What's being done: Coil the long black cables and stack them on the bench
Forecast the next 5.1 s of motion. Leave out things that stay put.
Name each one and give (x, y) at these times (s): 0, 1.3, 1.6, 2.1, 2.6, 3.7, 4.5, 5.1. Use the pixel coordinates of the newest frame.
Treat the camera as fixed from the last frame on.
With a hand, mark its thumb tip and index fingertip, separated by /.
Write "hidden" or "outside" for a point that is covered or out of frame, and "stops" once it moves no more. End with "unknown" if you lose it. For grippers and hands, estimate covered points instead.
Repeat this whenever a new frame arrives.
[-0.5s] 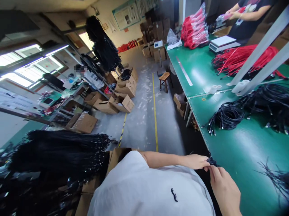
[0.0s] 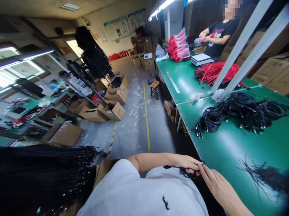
black cable: (190, 171) (210, 161) (206, 167) (205, 170) (207, 161) (219, 174) (235, 182) (218, 157)
left hand: (200, 171)/(206, 173) (209, 165)/(225, 165) (212, 166)/(207, 159) (208, 167)/(208, 168) (208, 168)/(213, 161) (215, 182)/(212, 177) (214, 154)/(219, 166) (216, 145)/(216, 149)
right hand: (211, 177)/(200, 167) (216, 159)/(213, 163) (215, 161)/(211, 164) (218, 168)/(211, 167) (216, 167)/(208, 166) (212, 174)/(216, 185) (255, 198)/(240, 180) (224, 162)/(223, 164)

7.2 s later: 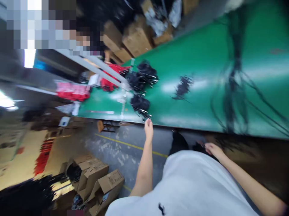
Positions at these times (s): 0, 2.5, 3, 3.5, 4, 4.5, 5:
black cable: hidden (185, 176) (182, 180) (179, 214) (173, 180) (179, 195) (183, 188)
left hand: (150, 123)/(149, 119) (190, 190)/(199, 191) (155, 202)/(158, 201) (161, 190)/(165, 181) (161, 193)/(169, 199) (168, 184)/(173, 182) (179, 185)/(186, 194)

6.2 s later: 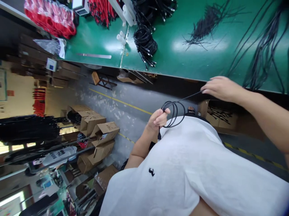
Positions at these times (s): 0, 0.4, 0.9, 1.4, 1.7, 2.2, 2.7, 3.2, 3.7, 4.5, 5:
black cable: (173, 113) (160, 107) (182, 110) (187, 112) (167, 112) (174, 114) (153, 112) (175, 116) (151, 109) (174, 115) (187, 117)
left hand: (162, 108)/(165, 113) (164, 106)/(167, 107) (182, 106)/(186, 110) (178, 113)/(189, 114) (158, 108)/(166, 101) (176, 117)/(181, 120) (141, 108)/(145, 102) (173, 122)/(180, 126) (137, 106)/(144, 101) (170, 109)/(168, 116) (191, 114)/(196, 116)
right hand: (206, 91)/(204, 92) (197, 114)/(197, 116) (202, 90)/(202, 93) unknown

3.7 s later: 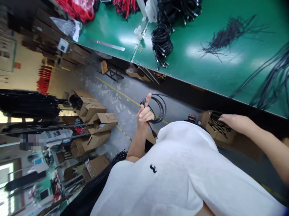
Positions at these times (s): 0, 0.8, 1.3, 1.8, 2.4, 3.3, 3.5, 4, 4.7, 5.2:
black cable: (155, 109) (177, 119) (190, 124) (247, 79) (222, 91) (180, 117) (179, 117) (168, 118) (182, 119) (178, 121)
left hand: (143, 103)/(150, 100) (175, 112)/(172, 119) (196, 122)/(199, 124) (196, 111)/(197, 112) (156, 94)/(163, 90) (180, 114)/(185, 118) (178, 118)/(181, 123) (153, 109)/(160, 112) (181, 114)/(183, 124) (168, 108)/(174, 118)
right hand: (218, 117)/(222, 122) (196, 111)/(194, 108) (191, 116)/(188, 116) outside (210, 94)/(205, 97) (202, 98)/(201, 101) (205, 96)/(205, 99) (212, 99)/(210, 100) (196, 110)/(194, 112) (196, 108)/(192, 110)

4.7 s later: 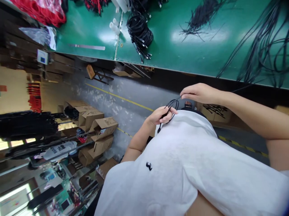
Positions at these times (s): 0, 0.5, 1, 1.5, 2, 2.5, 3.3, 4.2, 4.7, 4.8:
black cable: (171, 109) (167, 111) (166, 107) (166, 111) (150, 107) (169, 113) (172, 110) (173, 112) (140, 104) (141, 104)
left hand: (168, 104)/(173, 113) (156, 101)/(163, 110) (167, 104)/(174, 107) (153, 104)/(163, 105) (154, 101)/(159, 101) (162, 109)/(169, 114) (173, 114)/(178, 120) (168, 117)/(177, 122) (125, 101)/(128, 97) (131, 101)/(136, 98)
right hand: (182, 97)/(181, 100) (181, 95)/(179, 98) (184, 108)/(181, 109) (184, 91)/(182, 95) (183, 116)/(187, 116) (179, 95)/(182, 99) (179, 104)/(184, 105) (185, 101)/(187, 104) unknown

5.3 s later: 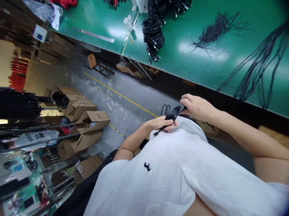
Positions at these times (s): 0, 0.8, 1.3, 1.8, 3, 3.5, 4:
black cable: (172, 113) (162, 118) (168, 106) (166, 79) (185, 69) (173, 85) (175, 83)
black twist tie: hidden hidden hidden (217, 58) (177, 65) hidden hidden
left hand: (175, 121)/(177, 126) (160, 120)/(163, 123) (166, 102)/(164, 111) (165, 73)/(167, 84) (182, 67)/(183, 62) (182, 84)/(178, 85) (183, 84)/(176, 83)
right hand: (179, 110)/(178, 106) (165, 117)/(169, 117) (168, 102)/(169, 105) (220, 58)/(220, 60) (179, 72)/(180, 71) (182, 79)/(178, 83) (176, 79)/(175, 82)

